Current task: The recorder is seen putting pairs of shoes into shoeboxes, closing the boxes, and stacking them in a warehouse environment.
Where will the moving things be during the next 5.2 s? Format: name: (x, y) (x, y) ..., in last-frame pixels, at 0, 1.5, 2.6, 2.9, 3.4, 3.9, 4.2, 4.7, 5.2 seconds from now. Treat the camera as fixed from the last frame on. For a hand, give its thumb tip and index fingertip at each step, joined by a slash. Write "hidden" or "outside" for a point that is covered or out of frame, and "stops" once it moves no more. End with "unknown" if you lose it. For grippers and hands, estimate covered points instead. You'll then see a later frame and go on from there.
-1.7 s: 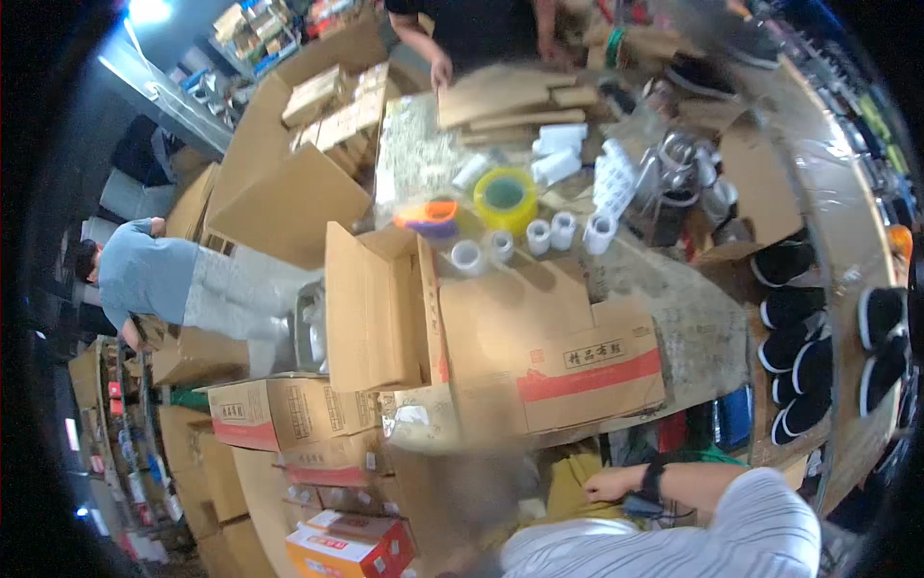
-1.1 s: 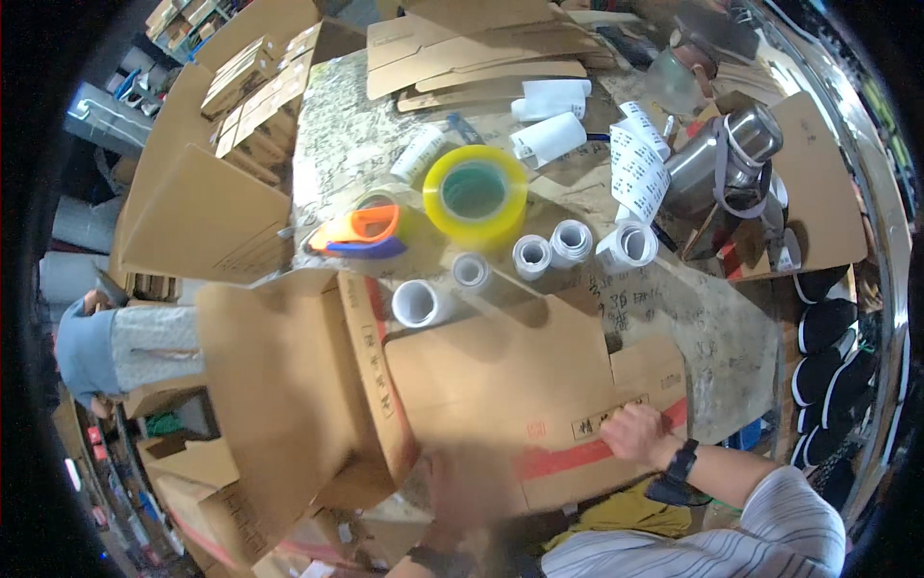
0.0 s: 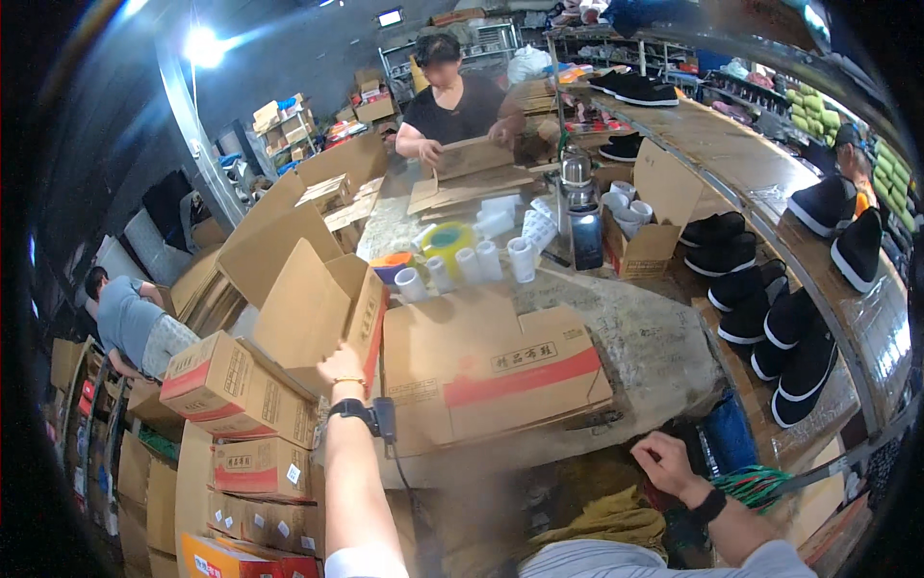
brown shoebox with red stripe: (329, 321) (499, 334) (499, 334) (497, 346) (495, 326) (497, 342) (500, 345) (511, 345) (522, 356)
black shoe with white sole edge: (803, 376) (681, 347) (490, 317) (481, 332) (484, 328) (478, 339) (481, 338) (486, 337) hidden
black shoe with white sole edge: (788, 321) (620, 375) (492, 363) (492, 363) (492, 363) (492, 363) (492, 363) (492, 363) hidden
left hand: (348, 356)/(342, 345) (593, 405)/(591, 380) (412, 351)/(409, 344) (409, 352)/(411, 319) (408, 354)/(413, 321) (415, 349)/(411, 319) (434, 340)/(417, 320) (451, 353)/(426, 326) (428, 378)/(411, 349)
right hand: (636, 452)/(636, 450) (684, 336)/(672, 326) (550, 307)/(542, 288) (541, 312)/(532, 294) (561, 298)/(564, 284) (547, 309)/(531, 295) (494, 344)/(477, 323) (515, 338)/(496, 321) (590, 300)/(590, 276)

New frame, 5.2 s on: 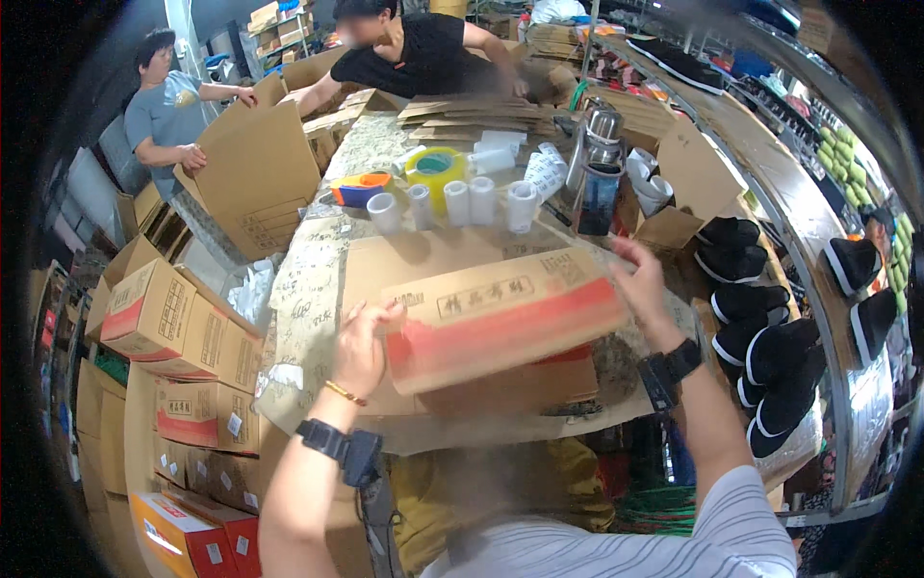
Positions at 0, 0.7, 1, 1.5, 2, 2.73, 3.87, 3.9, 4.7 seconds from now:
brown shoebox with red stripe: (502, 321) (492, 331) (518, 334) (166, 427) (176, 401) stops
white label roll: (384, 212) (384, 212) (384, 212) (384, 212) (384, 212) (384, 212) (416, 313) (414, 314) (410, 325)
left hand: (390, 333)/(374, 296) (458, 396)/(478, 321) (448, 418)/(404, 384) (189, 459)/(191, 426) (160, 421)/(174, 405) (412, 334)/(389, 301) (408, 338)/(382, 314) (406, 340)/(380, 314) (410, 320)/(396, 324)
right hand: (593, 273)/(598, 245) (575, 319)/(587, 257) (631, 328)/(602, 320) (508, 326)/(498, 303) (520, 328)/(522, 308) (488, 311)/(486, 287) (443, 320)/(439, 317) (441, 320)/(437, 316) (421, 341)/(422, 330)

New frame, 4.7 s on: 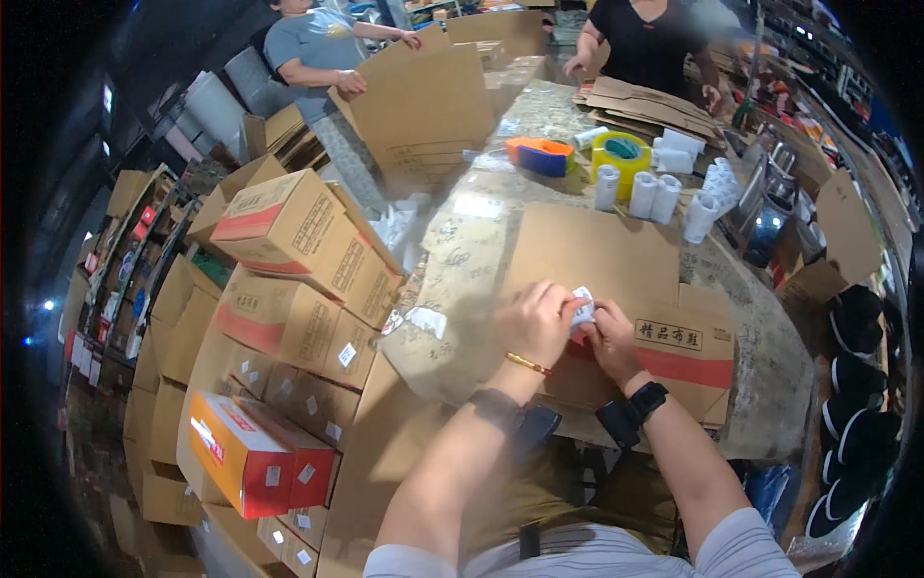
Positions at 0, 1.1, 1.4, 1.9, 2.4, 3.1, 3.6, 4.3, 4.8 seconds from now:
white label roll: (579, 308) (578, 294) (569, 294) (585, 337) (591, 346) (598, 333) (589, 339) (604, 334) (598, 342)
left hand: (584, 303)/(568, 303) (402, 286)/(379, 291) (441, 304)/(410, 289) (574, 358)/(554, 312) (558, 349)/(559, 324) (565, 352)/(551, 348) (560, 347)/(552, 332) (367, 279)/(336, 281) (601, 335)/(601, 321)
right hand: (582, 326)/(585, 316) (603, 303)/(605, 300) (597, 302)/(597, 299) (603, 353)/(603, 329) (608, 363)/(607, 333) (611, 343)/(609, 332) (601, 356)/(600, 337) (620, 345)/(613, 332) (600, 359)/(600, 341)

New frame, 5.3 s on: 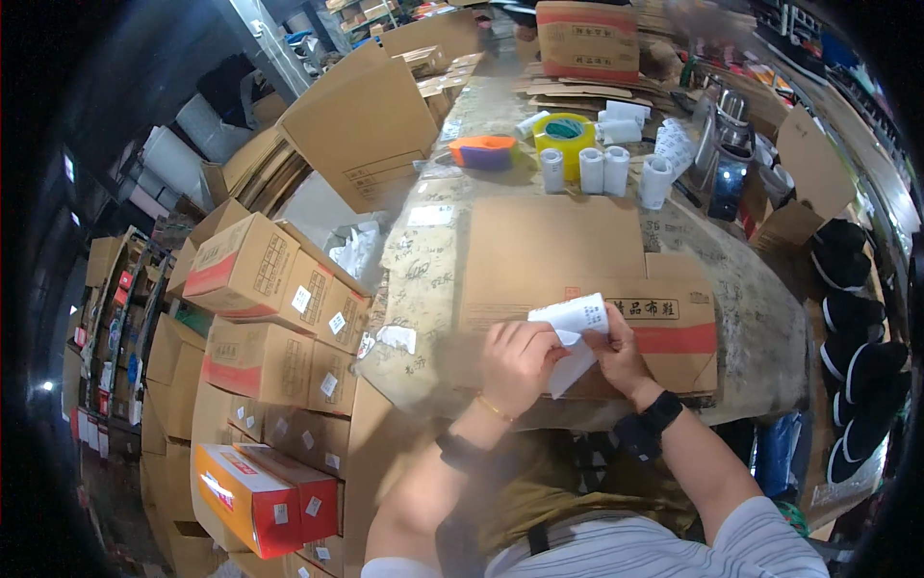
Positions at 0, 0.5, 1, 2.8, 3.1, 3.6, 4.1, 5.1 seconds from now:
white label roll: (569, 318) (575, 314) (578, 312) (490, 169) (511, 170) (528, 169) stops
small white sticker: (566, 337) (269, 271) hidden (277, 277) stops
small white sticker: hidden hidden (282, 266) (277, 206) (277, 206) (277, 206) hidden hidden
left hand: (558, 345)/(554, 341) (293, 281)/(279, 273) (313, 269)/(301, 258) (499, 177)/(494, 172) (518, 178)/(508, 161) (660, 282)/(649, 259) (633, 277)/(638, 279) (471, 271)/(448, 257)
right hand: (581, 335)/(580, 315) (591, 326)/(582, 314) (598, 322)/(587, 309) (624, 290)/(623, 279) (622, 297)/(618, 288) (660, 277)/(664, 253) (669, 272)/(674, 246) (660, 263)/(656, 254)

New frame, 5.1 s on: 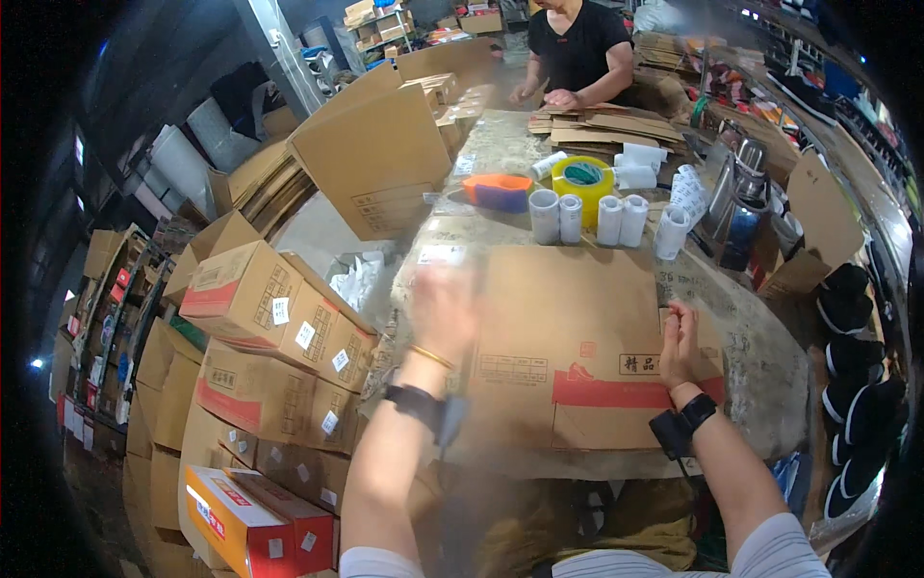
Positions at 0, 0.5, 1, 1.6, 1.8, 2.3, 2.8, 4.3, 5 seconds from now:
brown shoebox with red stripe: (580, 351) (580, 351) (600, 359) (576, 364) (635, 390) (593, 323) (622, 357) (631, 328) (621, 334)
black shoe with white sole edge: (869, 405) (869, 405) (869, 405) (869, 405) (869, 405) (869, 405) (869, 405) (787, 439) (740, 304)
black shoe with white sole edge: (859, 470) (859, 470) (859, 470) (859, 470) (859, 470) (859, 470) (859, 470) (842, 430) (786, 414)
left hand: (486, 317)/(463, 300) (481, 384)/(451, 339) (471, 421)/(456, 383) (429, 390)/(409, 355) (443, 374)/(438, 318) (507, 329)/(479, 260) (530, 346)/(522, 294) (586, 387)/(605, 364) (658, 369)/(679, 330)
right hand: (674, 316)/(670, 306) (674, 316)/(672, 308) (683, 434)/(706, 394) (684, 436)/(707, 389) (755, 377)/(772, 323) (640, 322)/(638, 322) (688, 334)/(707, 275) (815, 463)/(807, 442) (794, 415)/(783, 395)

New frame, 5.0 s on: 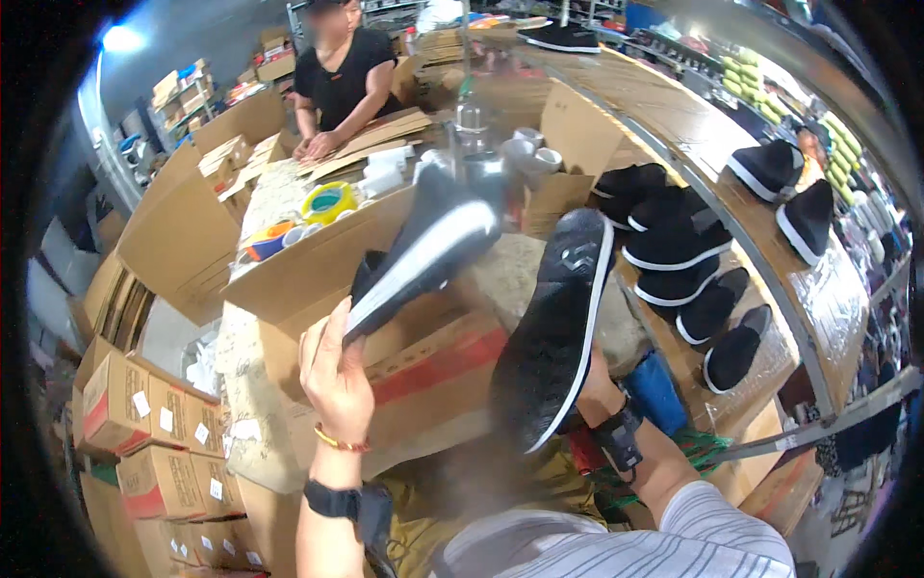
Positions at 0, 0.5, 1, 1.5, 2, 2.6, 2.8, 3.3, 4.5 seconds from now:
brown shoebox with red stripe: (368, 325) (368, 325) (393, 337) (381, 331) (411, 348) (255, 546) (266, 549) (231, 541) (214, 549)
black shoe with white sole edge: (422, 257) (380, 351) hidden hidden hidden hidden hidden hidden hidden
black shoe with white sole edge: (553, 329) (356, 314) hidden hidden hidden hidden hidden hidden hidden
left hand: (365, 343)/(356, 304) (302, 363)/(299, 357) (298, 354)/(298, 342) (355, 393)/(340, 318) (382, 432)/(360, 397) (339, 573)/(313, 556) (326, 571)/(306, 555) (299, 543)/(304, 537) (233, 574)/(240, 556)
right hand: (567, 327)/(545, 314) (441, 281)/(434, 280) (466, 257)/(467, 231) (452, 341)/(399, 281) (510, 312)/(489, 307) (369, 385)/(355, 364) (414, 336)/(402, 327) (424, 348)/(420, 346) (420, 358)/(420, 355)

